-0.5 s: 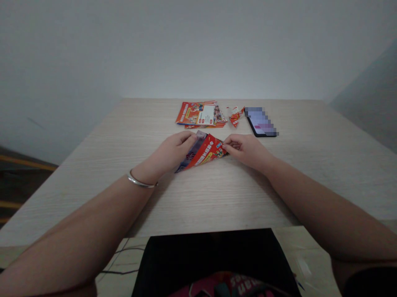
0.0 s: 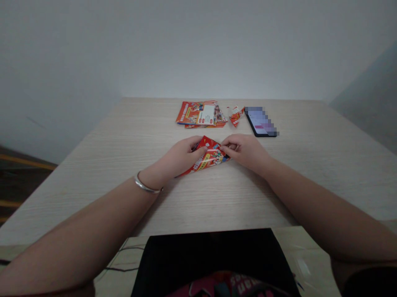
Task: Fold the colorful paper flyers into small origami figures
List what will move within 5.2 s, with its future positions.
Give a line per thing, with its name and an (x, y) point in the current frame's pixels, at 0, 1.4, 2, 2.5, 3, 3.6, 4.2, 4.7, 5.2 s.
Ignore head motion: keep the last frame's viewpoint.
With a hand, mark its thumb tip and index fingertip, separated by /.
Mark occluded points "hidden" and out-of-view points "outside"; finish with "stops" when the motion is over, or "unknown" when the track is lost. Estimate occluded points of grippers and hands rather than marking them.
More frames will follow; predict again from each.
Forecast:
red and blue folded paper flyer: (207, 154) (211, 154) (216, 156) (224, 147) (225, 144) (226, 150) stops
left hand: (209, 148)/(210, 151) (207, 141)/(208, 137) (212, 146)/(217, 141) (207, 145)/(208, 138) (205, 144)/(204, 139) (203, 148)/(209, 146) (217, 165)/(220, 157) (222, 182)/(224, 159) (223, 183)/(227, 165)
right hand: (221, 149)/(221, 152) (216, 146)/(215, 144) (217, 143)/(218, 143) (230, 130)/(234, 132) (233, 128)/(237, 129) (228, 135)/(230, 137) (223, 141)/(226, 143) stops

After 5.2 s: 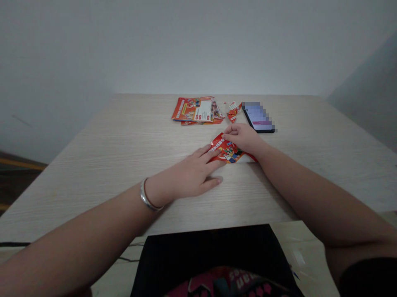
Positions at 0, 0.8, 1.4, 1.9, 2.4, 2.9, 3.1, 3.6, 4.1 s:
red and blue folded paper flyer: (224, 150) (223, 151) (224, 151) (224, 151) (221, 144) (219, 145) (218, 146) (218, 145) (214, 146)
left hand: (222, 181)/(226, 163) (218, 179)/(227, 164) (218, 177)/(228, 163) (217, 177)/(228, 163) (226, 172)/(227, 152) (207, 163)/(204, 162) (195, 161)/(189, 167) (186, 152)/(187, 150) (210, 155)/(206, 139)
right hand: (222, 137)/(223, 138) (229, 163)/(232, 152) (245, 165)/(251, 160) (260, 166)/(258, 161) (230, 145)/(231, 146) (226, 149)/(231, 149) (226, 149)/(232, 149) (227, 148)/(231, 149) (223, 149)/(221, 144)

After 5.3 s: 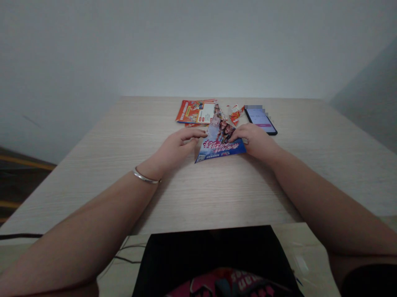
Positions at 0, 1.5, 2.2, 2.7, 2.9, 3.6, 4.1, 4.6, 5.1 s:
red and blue folded paper flyer: (219, 143) (213, 157) (210, 162) (209, 159) (210, 152) (218, 154) (226, 157) (218, 152) (214, 153)
left hand: (198, 140)/(206, 138) (216, 163)/(215, 136) (208, 154)/(212, 138) (212, 152)/(210, 134) (216, 155)/(213, 130) (219, 168)/(218, 130) (211, 164)/(210, 150) (193, 152)/(194, 154) (188, 151)/(189, 152)
right hand: (234, 144)/(227, 146) (221, 152)/(214, 127) (224, 148)/(212, 135) (222, 148)/(216, 136) (222, 143)/(221, 134) (221, 140)/(226, 134) (229, 137)/(231, 135) (237, 143)/(235, 136) (225, 172)/(217, 159)

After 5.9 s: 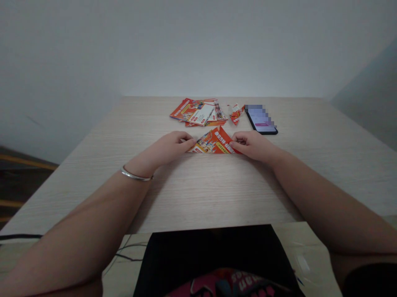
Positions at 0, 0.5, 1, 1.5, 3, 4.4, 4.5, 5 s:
red and blue folded paper flyer: (215, 143) (215, 144) (211, 146) (208, 152) (214, 145) (211, 149) (210, 149) (207, 147)
left hand: (196, 141)/(194, 145) (206, 147)/(203, 141) (208, 147)/(209, 144) (203, 149)/(206, 143) (208, 139)/(206, 148) (208, 137)/(210, 140) (208, 137)/(210, 140) (202, 132)/(202, 135)
right hand: (229, 145)/(237, 149) (230, 145)/(235, 147) (222, 159)/(214, 160) (219, 163)/(208, 167) (216, 142)/(221, 141) (211, 142)/(213, 141) stops

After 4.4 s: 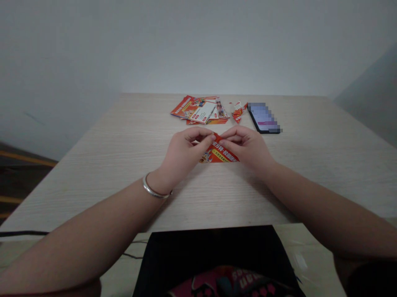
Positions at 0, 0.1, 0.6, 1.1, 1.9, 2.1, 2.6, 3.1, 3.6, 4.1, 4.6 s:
red and blue folded paper flyer: (216, 150) (216, 150) (212, 147) (209, 145) (214, 150) (215, 149) (216, 151) (219, 154) (220, 152) (224, 150) (224, 150)
left hand: (214, 137)/(216, 141) (214, 138)/(216, 141) (208, 132)/(207, 135) (204, 129)/(203, 131) (212, 139)/(211, 146) (211, 139)/(208, 144) (212, 140)/(208, 147) (220, 156)/(213, 158) (219, 160)/(218, 150) (215, 153)/(219, 142) (220, 169)/(227, 161)
right hand: (217, 143)/(219, 141) (217, 143)/(219, 142) (218, 144)/(217, 142) (219, 146)/(217, 145) (217, 146)/(223, 146) (217, 145)/(219, 143) (218, 143)/(221, 143) (221, 142)/(223, 145) (222, 141)/(224, 144) (226, 140)/(229, 142) (227, 140)/(228, 142)

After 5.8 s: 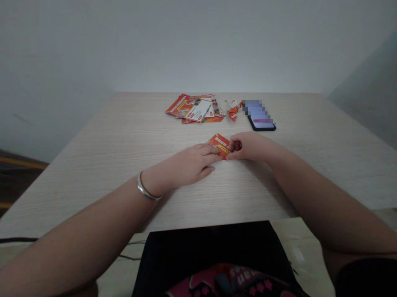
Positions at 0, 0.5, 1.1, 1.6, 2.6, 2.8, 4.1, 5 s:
red and blue folded paper flyer: (221, 148) (223, 149) (223, 149) (219, 144) (220, 146) (220, 146) (218, 146) (217, 141)
left hand: (212, 169)/(223, 162) (213, 169)/(223, 160) (214, 170)/(223, 160) (221, 171)/(227, 154) unknown
right hand: (226, 159)/(232, 154) (244, 160)/(249, 155) (254, 154)/(254, 154) (228, 149)/(228, 149) (227, 153)/(231, 150) (226, 153)/(231, 150) (224, 157)/(222, 152) (221, 141)/(218, 141)

